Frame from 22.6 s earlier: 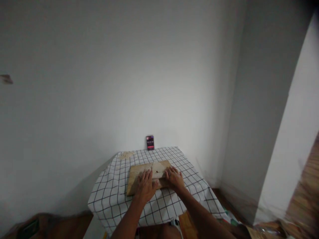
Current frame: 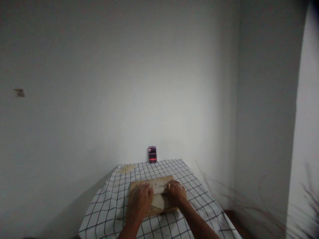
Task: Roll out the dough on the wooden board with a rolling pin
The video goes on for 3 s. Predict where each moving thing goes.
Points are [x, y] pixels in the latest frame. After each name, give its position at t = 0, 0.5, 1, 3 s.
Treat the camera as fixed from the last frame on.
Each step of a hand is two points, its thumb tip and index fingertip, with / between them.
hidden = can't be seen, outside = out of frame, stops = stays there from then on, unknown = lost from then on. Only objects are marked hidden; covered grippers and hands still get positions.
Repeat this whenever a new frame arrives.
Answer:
wooden rolling pin: [159, 190] [158, 186] [158, 182] [160, 188]
right hand: [170, 188]/[168, 189] [169, 179]/[168, 180] [165, 170]/[167, 174] [170, 183]/[169, 187]

